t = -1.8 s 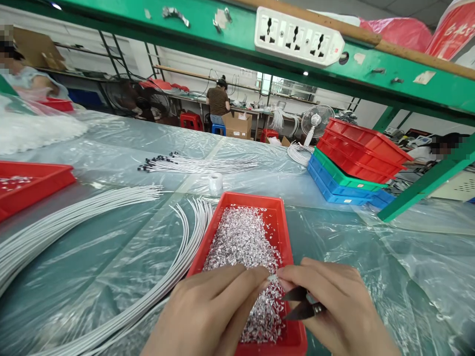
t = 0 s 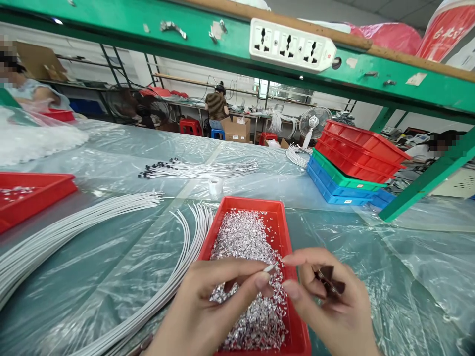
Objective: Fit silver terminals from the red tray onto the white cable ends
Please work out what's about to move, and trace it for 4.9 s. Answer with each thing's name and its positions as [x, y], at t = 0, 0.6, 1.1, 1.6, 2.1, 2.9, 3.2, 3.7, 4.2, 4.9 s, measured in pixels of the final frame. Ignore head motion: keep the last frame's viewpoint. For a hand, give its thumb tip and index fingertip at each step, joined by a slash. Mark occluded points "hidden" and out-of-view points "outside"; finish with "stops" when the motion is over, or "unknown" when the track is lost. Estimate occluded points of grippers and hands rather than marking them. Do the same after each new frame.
small dark thread snips: [327, 282] [322, 293] [322, 292] [324, 269] [318, 229] [315, 235] [314, 238] [312, 244] [325, 258] [294, 276]
white cable: [267, 269] [270, 269] [269, 271] [258, 248] outside hidden hidden hidden hidden hidden
white cable: hidden hidden hidden hidden hidden hidden hidden [145, 285] [276, 243] [280, 268]
left hand: [267, 275]/[280, 288] [272, 276]/[278, 297] [264, 280]/[274, 281] [253, 254]/[263, 255] unknown
right hand: [282, 278]/[283, 266] [284, 272]/[279, 274] [284, 274]/[278, 276] [290, 257]/[285, 262] [295, 228]/[298, 237] unknown

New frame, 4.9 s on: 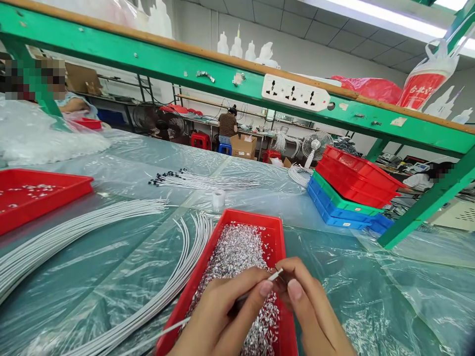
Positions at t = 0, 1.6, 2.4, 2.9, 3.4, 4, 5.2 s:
small dark thread snips: [285, 285] [285, 279] [337, 346] [317, 327] [309, 307] [301, 289] [309, 293]
white cable: [273, 277] [260, 293] [276, 301] [279, 300] [280, 303] [275, 298] [280, 308]
left hand: [272, 283]/[276, 303] [245, 300]/[256, 295] unknown
right hand: [291, 280]/[267, 272] [291, 278]/[273, 271] [296, 299]/[288, 299] [301, 306]/[291, 313] [306, 315]/[288, 314] [282, 292]/[283, 302] [280, 300]/[286, 311]

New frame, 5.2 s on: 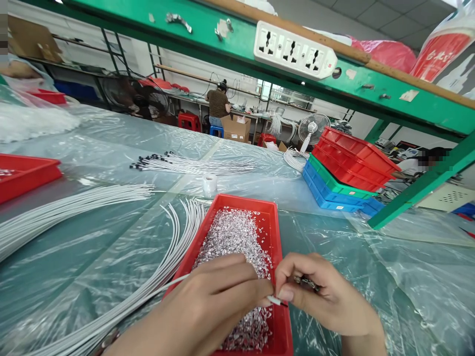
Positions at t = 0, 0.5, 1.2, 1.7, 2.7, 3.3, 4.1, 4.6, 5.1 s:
small dark thread snips: [306, 283] [310, 270] [319, 294] [315, 287] [317, 286] [327, 302] [294, 249] [294, 252] [294, 255]
white cable: [274, 300] [269, 293] [267, 272] [269, 270] [264, 267] [258, 251] outside hidden hidden
left hand: [256, 290]/[275, 302] [252, 290]/[270, 289] [269, 274]/[265, 315] [267, 269]/[259, 311] [256, 271]/[268, 272] [251, 257]/[263, 252] [86, 336]/[130, 335] unknown
right hand: [274, 291]/[280, 302] [274, 277]/[279, 288] [284, 270]/[278, 276] [279, 272]/[278, 281] [279, 272]/[277, 283] [281, 282]/[279, 294] [266, 245]/[292, 257] unknown

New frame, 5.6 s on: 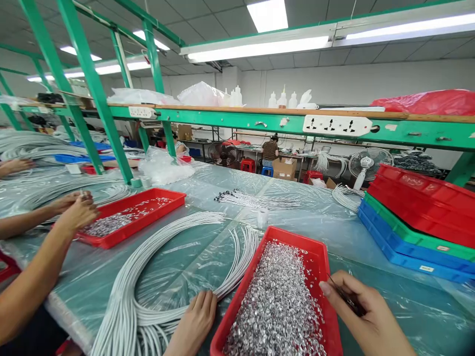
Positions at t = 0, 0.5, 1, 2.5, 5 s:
small dark thread snips: [346, 296] [343, 298] [366, 300] [325, 292] [349, 333]
white cable: hidden [236, 277] [246, 310] [309, 284] [317, 312]
left hand: [199, 306]/[214, 302] [235, 283]/[238, 292] [322, 285]/[323, 306] [308, 281]/[302, 318] unknown
right hand: [323, 282]/[337, 309] [319, 281]/[332, 307] [337, 276]/[320, 270] [323, 282]/[305, 276] [332, 319]/[323, 320]

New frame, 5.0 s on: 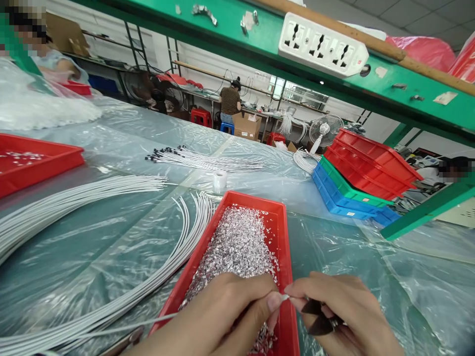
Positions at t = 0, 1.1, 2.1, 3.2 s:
small dark thread snips: [321, 316] [309, 282] [301, 275] [325, 284]
white cable: [284, 298] [280, 293] [276, 296] [278, 272]
right hand: [300, 300]/[291, 310] [287, 289]/[293, 299] [273, 296]/[285, 298] [287, 271]/[286, 279]

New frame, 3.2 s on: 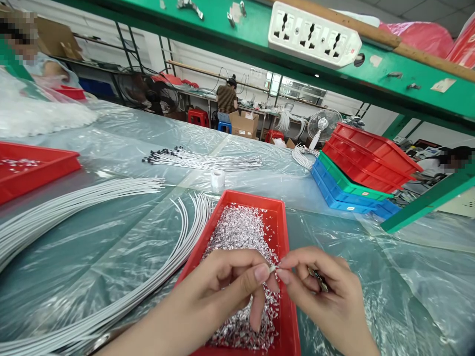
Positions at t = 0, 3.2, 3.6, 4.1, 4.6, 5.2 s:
small dark thread snips: [319, 280] [338, 259] [319, 260] [312, 275] hidden hidden
white cable: hidden hidden [177, 252] [268, 260] [277, 271] [277, 270]
left hand: [276, 267]/[272, 307] [152, 290]/[145, 299] [166, 257]/[176, 271] [269, 276]/[274, 293] [287, 275]/[280, 304] [278, 274]/[269, 324]
right hand: [282, 268]/[279, 275] [306, 249]/[320, 268] [293, 249]/[309, 272] [281, 260]/[302, 290] [292, 272]/[274, 271] [288, 264]/[267, 277]

